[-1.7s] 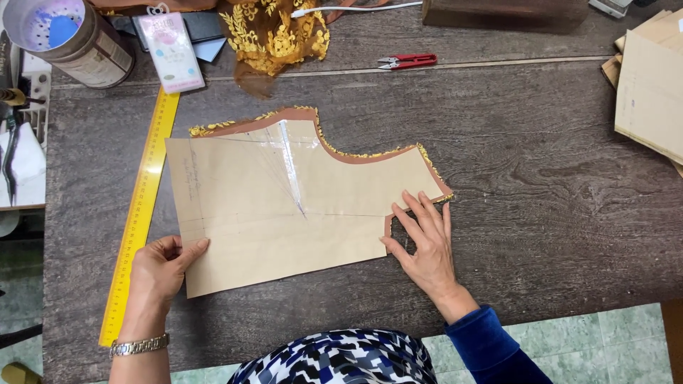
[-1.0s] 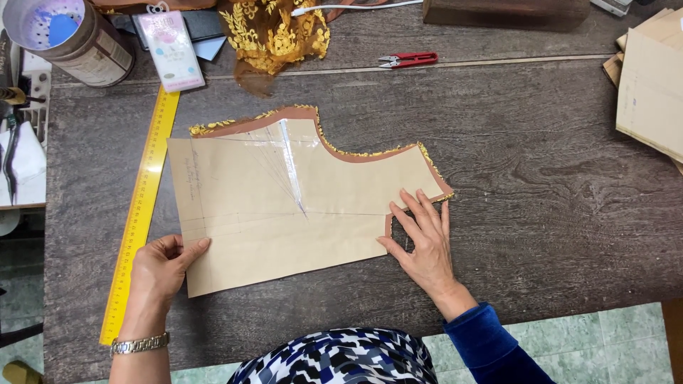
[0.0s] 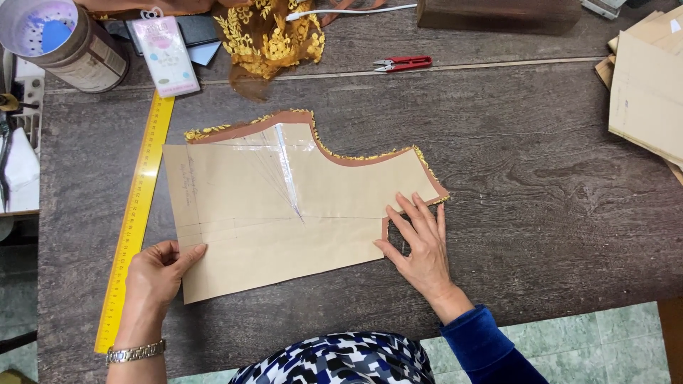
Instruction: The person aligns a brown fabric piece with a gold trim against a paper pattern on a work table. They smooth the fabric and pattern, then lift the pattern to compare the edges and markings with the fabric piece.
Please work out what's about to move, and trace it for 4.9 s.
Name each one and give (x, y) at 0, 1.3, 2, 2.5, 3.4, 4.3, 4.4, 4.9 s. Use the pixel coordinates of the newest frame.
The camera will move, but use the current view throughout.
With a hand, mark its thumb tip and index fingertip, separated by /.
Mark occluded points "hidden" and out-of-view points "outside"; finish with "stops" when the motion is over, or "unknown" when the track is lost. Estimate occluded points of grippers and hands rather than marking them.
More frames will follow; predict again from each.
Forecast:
left hand: (205, 249)/(194, 255) (215, 254)/(200, 256) (207, 260)/(193, 253) (209, 262)/(194, 252) (229, 262)/(224, 233) (293, 273)/(261, 218) stops

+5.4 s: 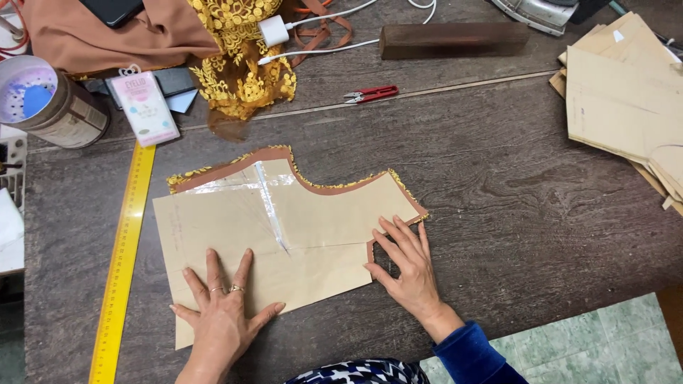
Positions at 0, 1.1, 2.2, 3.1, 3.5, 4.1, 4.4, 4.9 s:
right hand: (367, 264)/(372, 232) (431, 212)/(425, 205) (428, 217)/(424, 205) (425, 226)/(422, 216) (424, 224)/(421, 219) (434, 216)/(430, 214) (422, 213)/(420, 217) (424, 227)/(419, 217)

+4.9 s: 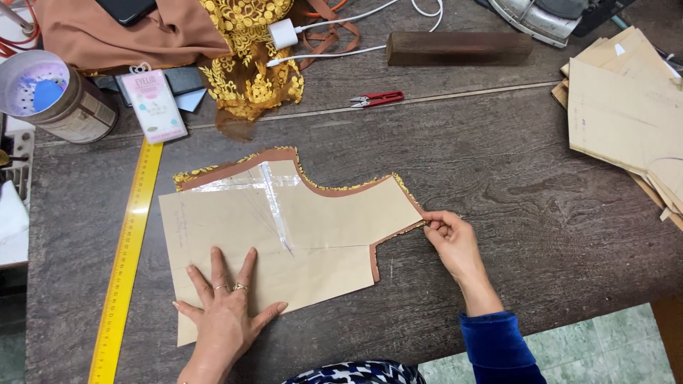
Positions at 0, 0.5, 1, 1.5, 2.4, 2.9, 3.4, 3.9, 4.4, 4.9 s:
right hand: (426, 229)/(421, 218) (423, 228)/(422, 222) (424, 225)/(422, 221) (423, 227)/(422, 220) (428, 225)/(422, 221) (427, 225)/(422, 221) (427, 223)/(423, 220) (429, 217)/(424, 223) (419, 218)/(421, 221) (424, 213)/(421, 219)

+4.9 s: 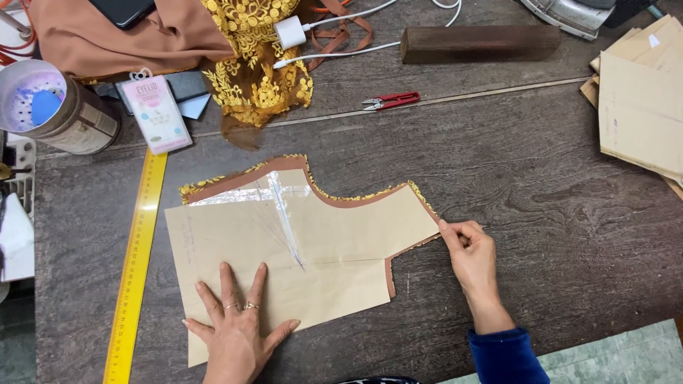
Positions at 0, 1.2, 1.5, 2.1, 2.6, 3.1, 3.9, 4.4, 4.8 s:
right hand: (443, 224)/(439, 230) (445, 240)/(444, 232) (444, 239)/(442, 228) (447, 236)/(442, 233) (443, 232)/(441, 231) (443, 227)/(437, 236) (436, 228)/(437, 230) stops

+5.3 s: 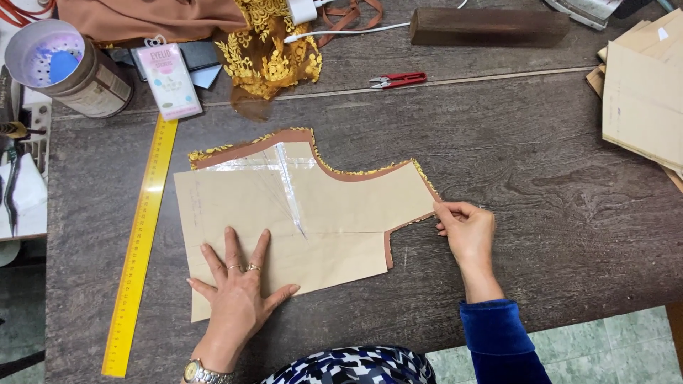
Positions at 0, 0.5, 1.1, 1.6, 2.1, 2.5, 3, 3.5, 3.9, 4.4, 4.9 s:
right hand: (436, 204)/(436, 207) (379, 277)/(376, 248) (370, 291)/(373, 257) (356, 281)/(352, 262) (319, 272)/(314, 234) (321, 277)/(317, 240) (330, 291)/(324, 266) (383, 273)/(379, 262) (383, 272)/(378, 263) (384, 269)/(384, 253) (453, 219)/(450, 212)

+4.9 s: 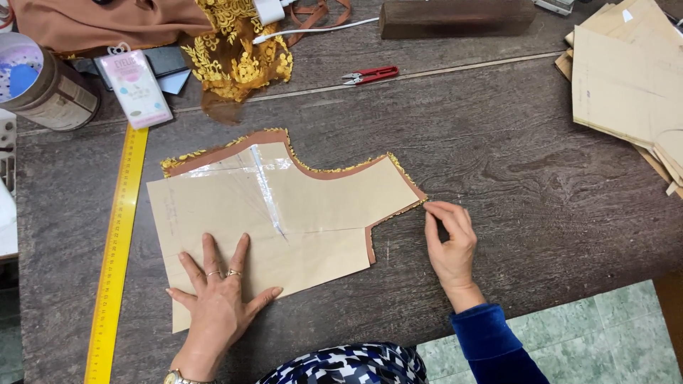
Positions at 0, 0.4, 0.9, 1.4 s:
right hand: (430, 213)/(426, 206) (434, 205)/(427, 195) (435, 205)/(432, 192) (424, 208)/(422, 198)

